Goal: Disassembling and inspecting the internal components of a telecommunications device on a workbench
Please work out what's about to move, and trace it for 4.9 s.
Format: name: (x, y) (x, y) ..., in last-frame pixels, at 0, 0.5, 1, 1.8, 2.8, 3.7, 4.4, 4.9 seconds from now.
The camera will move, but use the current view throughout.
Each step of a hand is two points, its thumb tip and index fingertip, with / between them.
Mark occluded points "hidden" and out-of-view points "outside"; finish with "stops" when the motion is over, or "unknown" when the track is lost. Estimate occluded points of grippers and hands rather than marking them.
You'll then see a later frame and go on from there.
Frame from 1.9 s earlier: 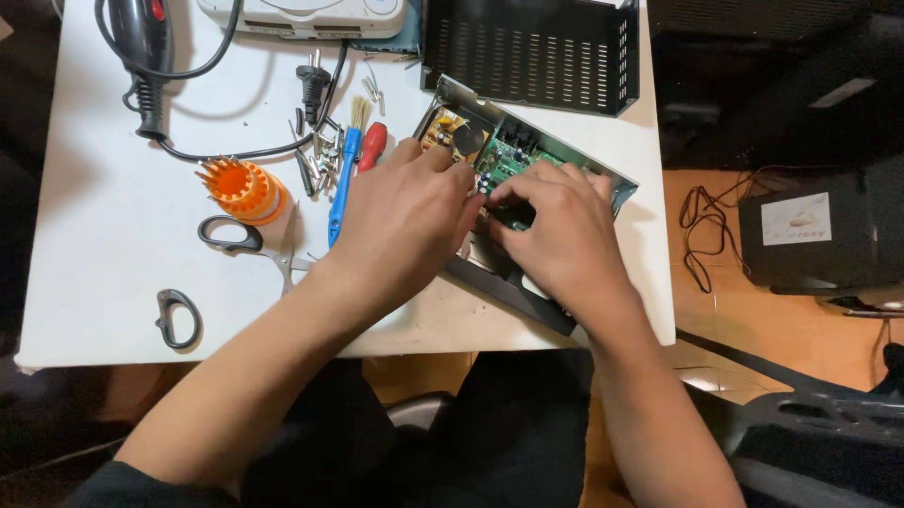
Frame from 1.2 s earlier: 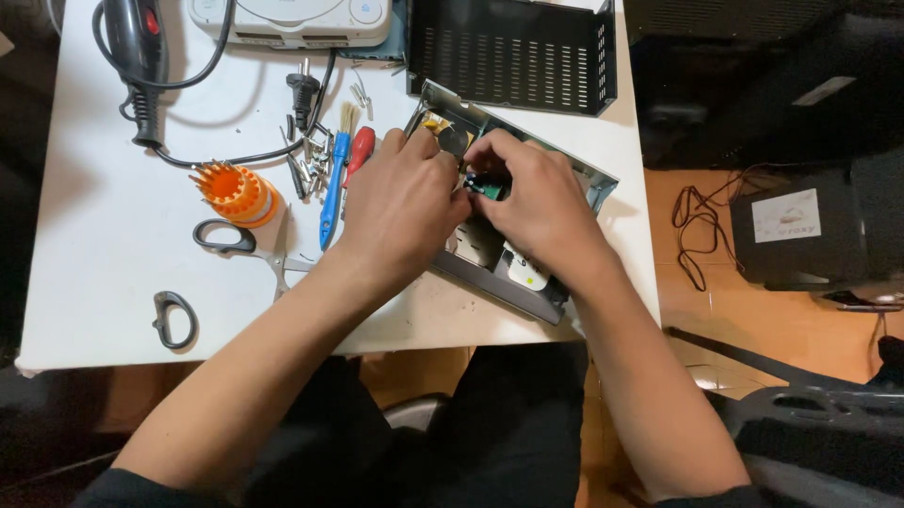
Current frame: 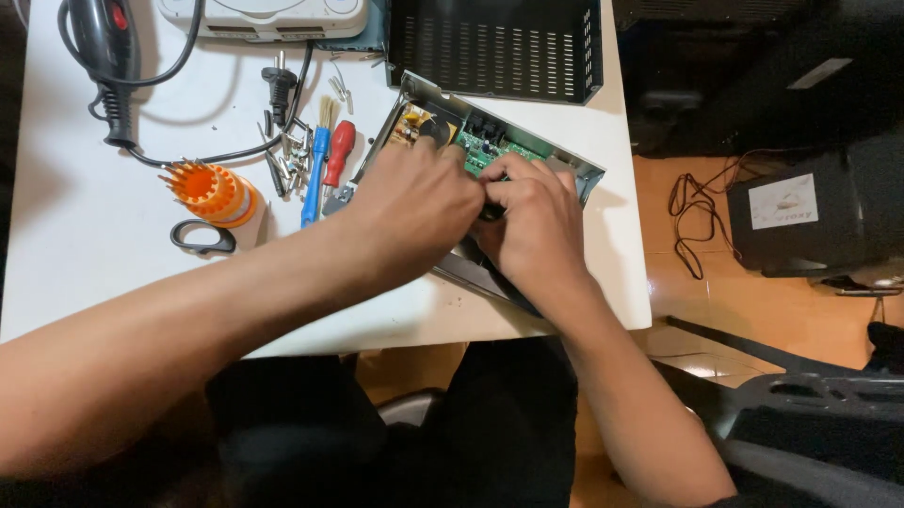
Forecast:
open metal device chassis with circuit boards: (483, 169) (482, 170) (482, 173) (481, 174) (479, 178) (477, 172) (468, 195) (461, 197)
black front panel with circuit board and card reader: (469, 272) (469, 272) (469, 272) (469, 272) (469, 272) (469, 272) (455, 277) (450, 272)
left hand: (453, 198)/(442, 203) (461, 202)/(440, 194) (442, 201)/(435, 195) (447, 202)/(444, 190) (433, 203)/(431, 193) (443, 185)/(418, 174) (406, 215)/(405, 203) (402, 195)/(378, 216)
right hand: (469, 222)/(477, 222) (477, 222)/(480, 223) (460, 223)/(477, 216) (452, 222)/(478, 217) (453, 223)/(472, 218) (461, 207)/(464, 176) (461, 177)/(444, 178) (441, 192)/(448, 180)

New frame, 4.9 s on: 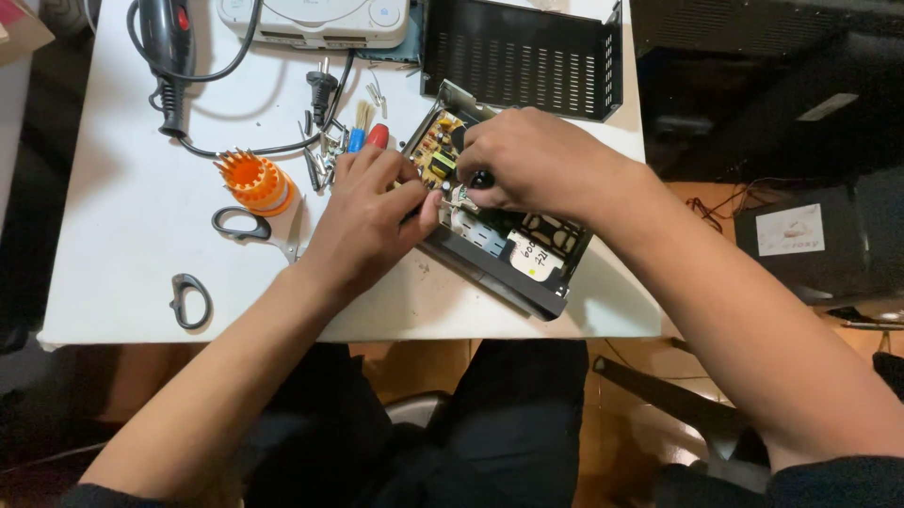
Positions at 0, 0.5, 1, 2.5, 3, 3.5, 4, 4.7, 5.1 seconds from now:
open metal device chassis with circuit boards: (492, 198) (490, 200) (487, 199) (481, 180) (484, 182) (482, 188) (513, 189) (527, 188) (528, 193)
black front panel with circuit board and card reader: (477, 267) (474, 268) (468, 267) (458, 262) (459, 267) (463, 268) (476, 279) (444, 265) (488, 252)
left hand: (439, 192)/(414, 211) (435, 192)/(412, 208) (433, 196)/(410, 210) (361, 187)/(377, 184) (366, 191)/(378, 185) (366, 191)/(383, 189) (440, 200)/(465, 210) (517, 344)/(576, 245) (512, 291)/(574, 232)
right hand: (472, 193)/(479, 182) (470, 182)/(476, 179) (465, 154)/(461, 161) (419, 202)/(426, 190) (416, 198)/(428, 194) (513, 152)/(523, 142) (588, 226)/(586, 201) (593, 225)/(575, 216) (599, 220)/(578, 207)

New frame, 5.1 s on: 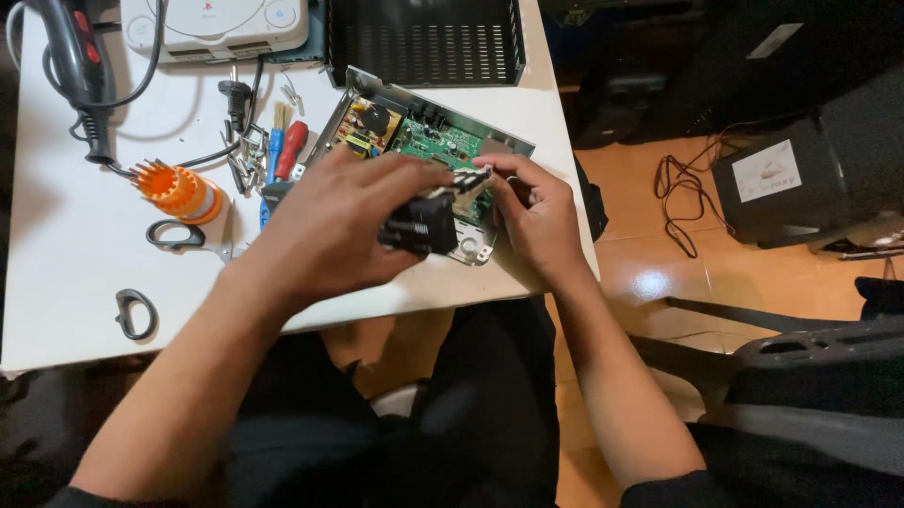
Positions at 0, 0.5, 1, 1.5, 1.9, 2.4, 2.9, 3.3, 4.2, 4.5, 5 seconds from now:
open metal device chassis with circuit boards: (421, 158) (424, 185) (405, 184) (403, 180) (402, 181) (399, 184) (404, 184) (408, 185) (400, 174) (396, 176) (400, 168)
black front panel with circuit board and card reader: (388, 219) (381, 120) (393, 105) (391, 106) (384, 101) (381, 102) (389, 102) (389, 102) (347, 139) (347, 139) (366, 117)
left hand: (409, 250)/(449, 182) (431, 141)/(409, 63) (438, 124)/(416, 56) (429, 128)/(411, 69) (420, 115)/(401, 72) (418, 112)/(395, 83) (421, 113)/(402, 75) (423, 110)/(390, 57) (432, 234)/(429, 216) (436, 233)/(434, 206) (428, 228)/(427, 203)
right hand: (489, 172)/(476, 165) (457, 222)/(482, 149) (449, 214)/(500, 118) (450, 203)/(483, 191) (467, 206)/(481, 214) (464, 206)/(478, 214) (453, 211)/(452, 199) (449, 202)/(475, 206) (458, 200)/(468, 205) (455, 202)/(462, 202) (469, 201)/(482, 170)

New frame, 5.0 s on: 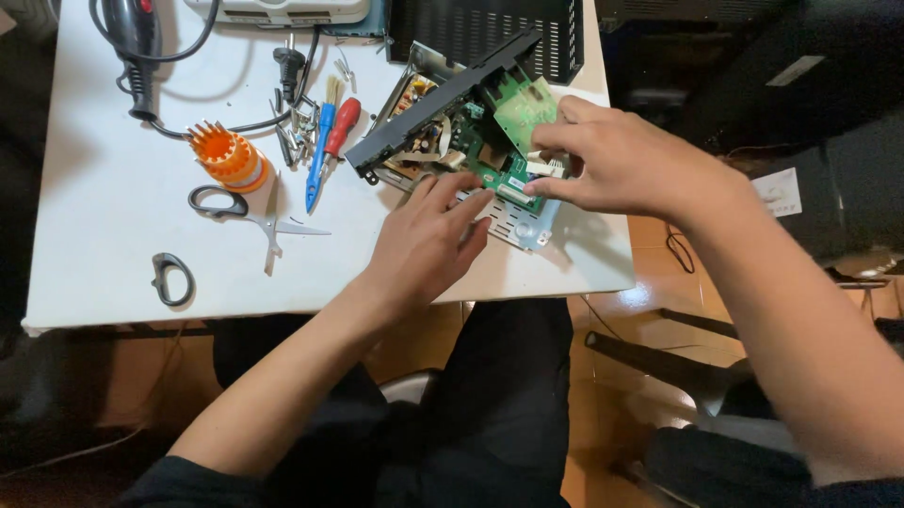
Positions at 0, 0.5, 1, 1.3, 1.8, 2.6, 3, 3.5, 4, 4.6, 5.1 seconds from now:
open metal device chassis with circuit boards: (480, 155) (482, 145) (482, 145) (467, 137) (459, 142) (454, 142) (451, 135) (459, 132) stops
black front panel with circuit board and card reader: (442, 100) (437, 80) (353, 22) (327, 43) (326, 65) (312, 71) (319, 63) (374, 71) (414, 249) (412, 215) (408, 203)
left hand: (487, 219)/(489, 193) (404, 118)/(391, 117) (337, 82)/(323, 64) (320, 109)/(300, 87) (323, 127)/(293, 105) (311, 133)/(282, 108) (311, 128)/(288, 99) (359, 169)/(333, 93) (315, 216)/(387, 230) (356, 212)/(381, 232) (356, 213)/(368, 217)
right hand: (533, 196)/(547, 166) (545, 154)/(547, 151) (497, 179)/(544, 100) (448, 210)/(448, 187) (387, 154)/(397, 152) (385, 150)/(398, 142) (362, 152)/(396, 129) (402, 200)/(414, 140) (563, 257)/(537, 227) (481, 254)/(487, 241) (442, 271)/(487, 262)

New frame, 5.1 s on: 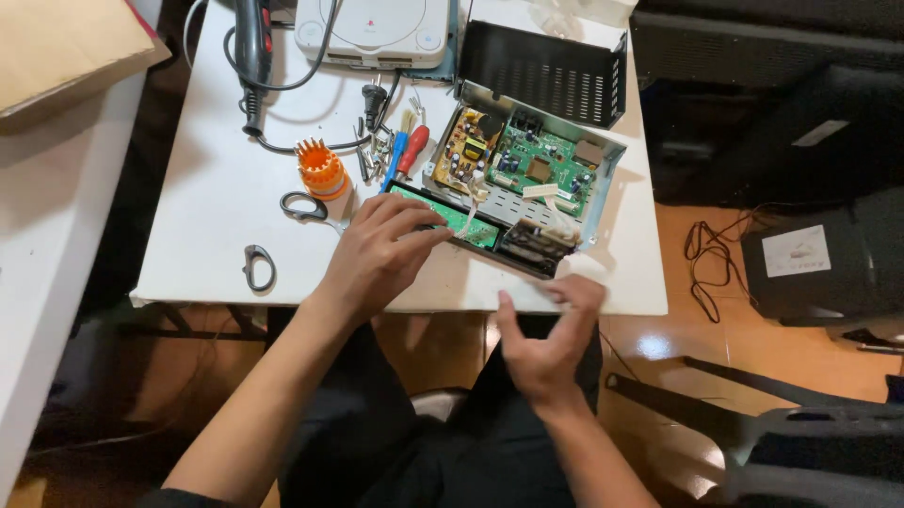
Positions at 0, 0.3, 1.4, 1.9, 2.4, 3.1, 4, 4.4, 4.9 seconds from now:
black front panel with circuit board and card reader: (473, 230) (474, 231) (489, 234) (489, 234) (489, 234) (489, 234) (489, 234) (489, 234) (498, 238)
left hand: (436, 232)/(447, 236) (424, 237)/(430, 234) (415, 225)/(435, 219) (376, 203)/(384, 188) (377, 207)/(362, 245) (364, 220)/(380, 207) (376, 203)/(376, 187) (393, 208)/(384, 207) (390, 197)/(382, 193)
right hand: (505, 289)/(547, 284) (410, 294)/(399, 269) (401, 302)/(424, 229) (400, 306)/(410, 229) (388, 331)/(382, 252) (394, 321)/(392, 249) (390, 316)/(387, 265) (491, 307)/(487, 298) (538, 255)/(602, 215)

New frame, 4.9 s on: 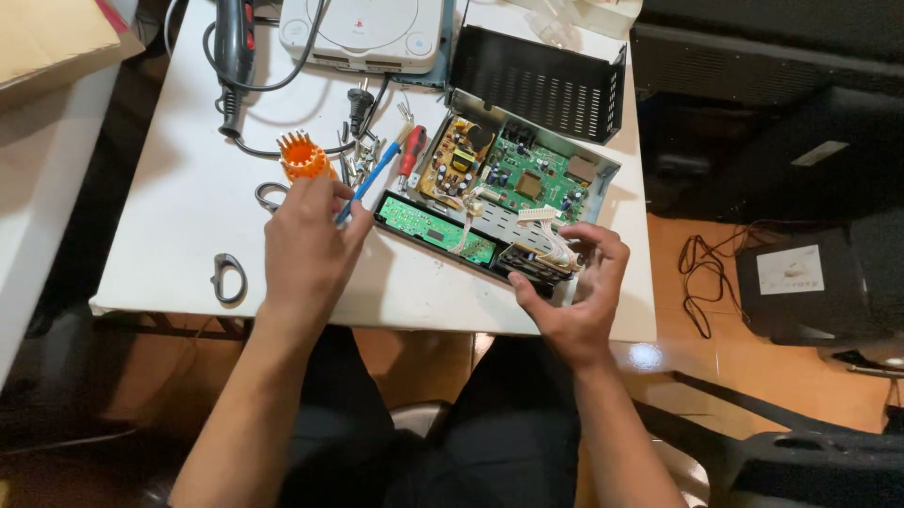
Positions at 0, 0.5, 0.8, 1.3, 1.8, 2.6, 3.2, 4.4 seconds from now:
small blue-handled brush: (374, 174) (356, 196) (464, 235) (468, 216) (459, 215) (412, 202) (432, 205) (428, 204)
left hand: (354, 205)/(347, 201) (330, 189)/(332, 176) (477, 237)/(472, 236) (473, 211)/(477, 205) (468, 213)/(469, 208) (417, 195)/(426, 196) (436, 197)/(445, 198) (433, 198)/(444, 197)
right hand: (510, 271)/(578, 230) (511, 258)/(553, 223) (504, 262)/(544, 230) stops

